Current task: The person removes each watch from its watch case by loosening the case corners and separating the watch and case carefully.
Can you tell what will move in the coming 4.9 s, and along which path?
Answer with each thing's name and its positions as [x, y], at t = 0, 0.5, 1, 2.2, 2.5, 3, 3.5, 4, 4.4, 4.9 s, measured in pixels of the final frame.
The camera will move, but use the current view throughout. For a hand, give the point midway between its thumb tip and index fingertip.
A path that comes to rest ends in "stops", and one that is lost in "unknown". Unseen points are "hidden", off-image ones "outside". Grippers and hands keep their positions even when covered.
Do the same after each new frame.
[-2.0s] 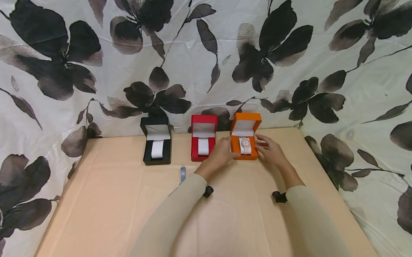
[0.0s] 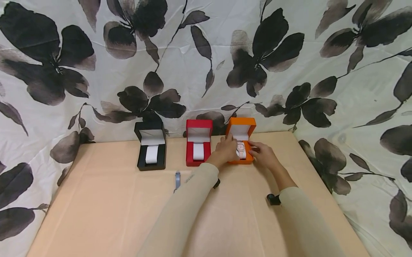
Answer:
pink wristwatch: [241, 148] [242, 148] [244, 146] [236, 140] [229, 139] [213, 144] [203, 147] stops
white watch cushion: [241, 151] [240, 150] [243, 148] [235, 141] [228, 141] [213, 144] [202, 147] stops
left hand: [243, 152] [244, 150] [247, 150] [237, 139] [230, 139] [214, 143] [203, 147] stops
right hand: [255, 146] [254, 146] [255, 146] [245, 141] [237, 142] [223, 146] [210, 149] [206, 149] stops

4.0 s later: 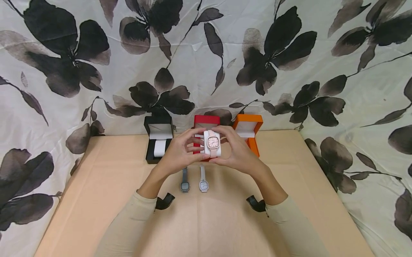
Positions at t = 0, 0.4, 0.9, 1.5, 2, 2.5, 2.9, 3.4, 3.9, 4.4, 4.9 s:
white watch cushion: [212, 144] [212, 144] [211, 146] [211, 144] [211, 143] [211, 144] [209, 144] [208, 146] [208, 145] [207, 144] [203, 142]
left hand: [212, 144] [213, 144] [213, 145] [213, 144] [213, 143] [213, 144] [211, 145] [209, 145] [208, 145] [207, 143] [203, 142]

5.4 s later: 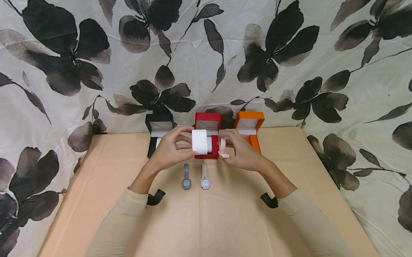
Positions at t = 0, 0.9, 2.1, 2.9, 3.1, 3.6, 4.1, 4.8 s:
pink wristwatch: [223, 152] [225, 171] [223, 179] stops
white watch cushion: [200, 141] [196, 143] [195, 144] [201, 143] [204, 143] [213, 142] [224, 142] [239, 141]
left hand: [200, 142] [196, 144] [195, 144] [201, 144] [204, 144] [214, 143] [225, 142] [241, 139]
right hand: [225, 147] [226, 168] [224, 178] [229, 168] [234, 163] [247, 152] [259, 141] [263, 140]

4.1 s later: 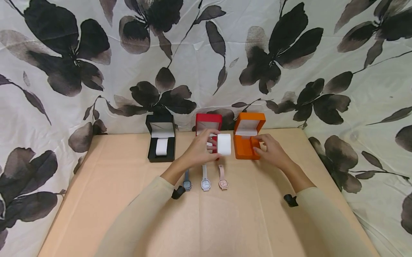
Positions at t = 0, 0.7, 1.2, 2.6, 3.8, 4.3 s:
white watch cushion: [224, 144] [239, 143] [243, 141] [251, 147] stops
left hand: [225, 145] [241, 142] [245, 140] [255, 146] [252, 148] [252, 149]

